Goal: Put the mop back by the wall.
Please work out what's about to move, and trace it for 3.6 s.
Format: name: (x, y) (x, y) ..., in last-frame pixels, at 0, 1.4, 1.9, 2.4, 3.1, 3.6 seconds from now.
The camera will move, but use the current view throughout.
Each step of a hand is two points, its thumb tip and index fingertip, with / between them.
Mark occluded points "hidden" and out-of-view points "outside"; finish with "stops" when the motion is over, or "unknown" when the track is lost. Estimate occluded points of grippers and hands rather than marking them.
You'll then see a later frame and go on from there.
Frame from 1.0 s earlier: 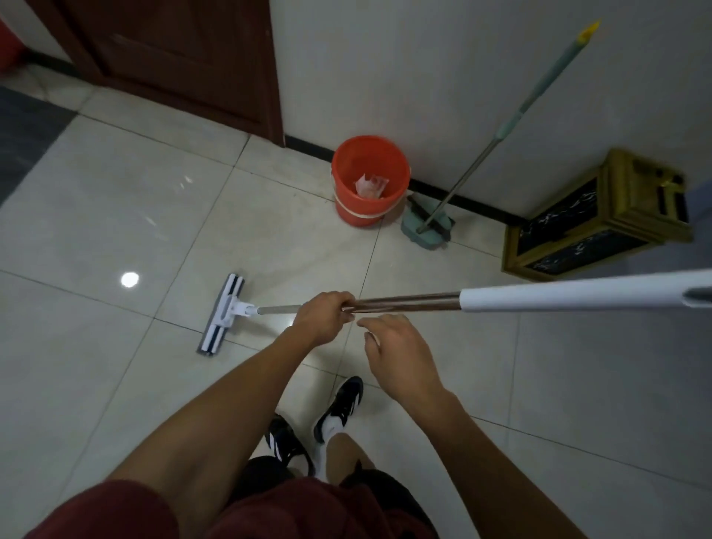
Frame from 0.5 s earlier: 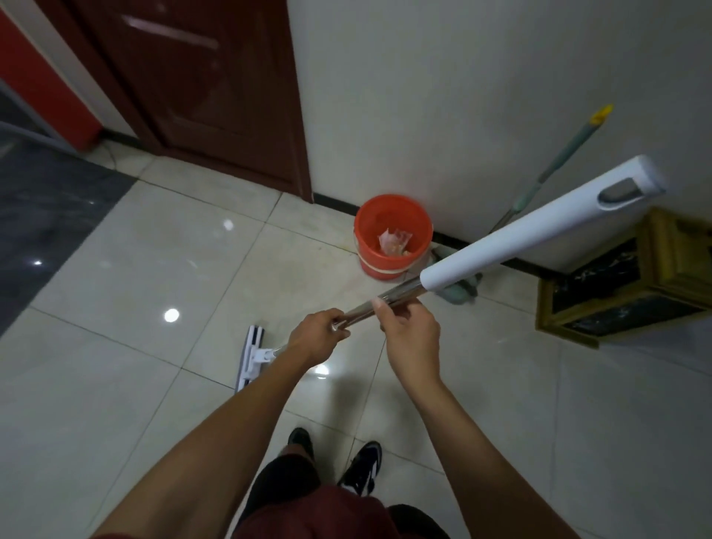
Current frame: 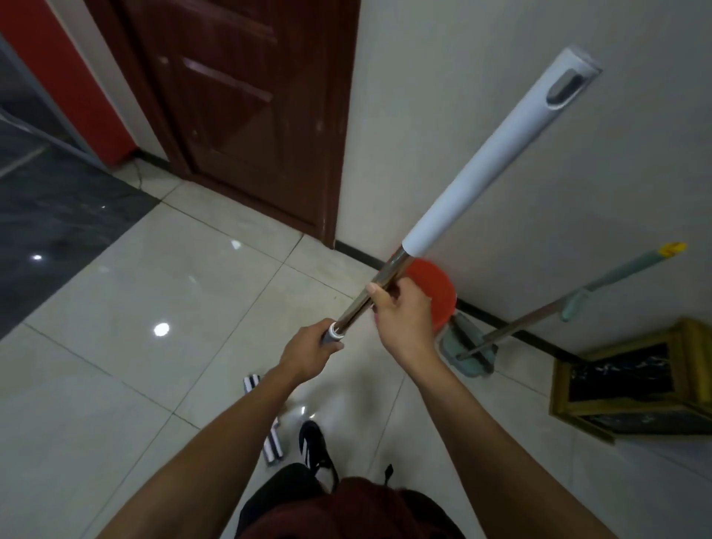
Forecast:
white mop with metal pole: (340, 326) (372, 134) (381, 132) (391, 122) (395, 111) (397, 111)
left hand: (342, 345)/(339, 336) (375, 152)/(368, 150) (381, 151)/(379, 148) (395, 141)/(387, 138) (394, 130)/(392, 126) (384, 122)/(385, 121)
right hand: (370, 282)/(374, 291) (398, 63)/(400, 71) (396, 65)/(397, 65) (409, 55)/(410, 55) (412, 44)/(412, 49) (423, 61)/(426, 61)

